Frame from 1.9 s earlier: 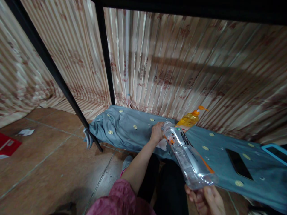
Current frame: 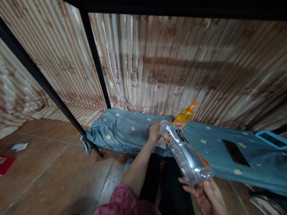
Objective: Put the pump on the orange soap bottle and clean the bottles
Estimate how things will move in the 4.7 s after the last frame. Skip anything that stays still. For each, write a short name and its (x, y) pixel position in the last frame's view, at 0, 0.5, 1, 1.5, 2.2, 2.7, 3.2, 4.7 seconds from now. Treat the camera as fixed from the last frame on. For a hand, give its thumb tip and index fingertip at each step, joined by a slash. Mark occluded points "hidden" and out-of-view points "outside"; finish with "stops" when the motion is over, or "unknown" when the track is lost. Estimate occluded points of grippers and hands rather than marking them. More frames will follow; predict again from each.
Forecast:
right hand: (203, 177)/(195, 169) (204, 177)/(196, 169) (197, 179)/(195, 171) (195, 179)/(193, 172) stops

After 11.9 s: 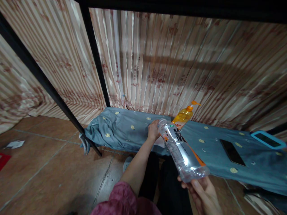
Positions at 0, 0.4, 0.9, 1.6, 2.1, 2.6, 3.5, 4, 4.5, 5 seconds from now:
right hand: (191, 176)/(190, 171) (192, 176)/(191, 169) (194, 176)/(192, 169) (194, 174)/(192, 168) (194, 175)/(193, 168) (195, 174)/(193, 169) (196, 173)/(194, 167) stops

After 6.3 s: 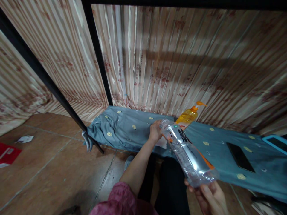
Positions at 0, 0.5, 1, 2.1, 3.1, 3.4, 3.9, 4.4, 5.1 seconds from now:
right hand: (201, 180)/(198, 173) (199, 180)/(197, 173) (198, 181)/(195, 173) (199, 183)/(197, 175) (203, 186)/(199, 177) (202, 186)/(199, 177) (203, 185)/(200, 176) (204, 184)/(202, 173) (198, 185)/(202, 172)

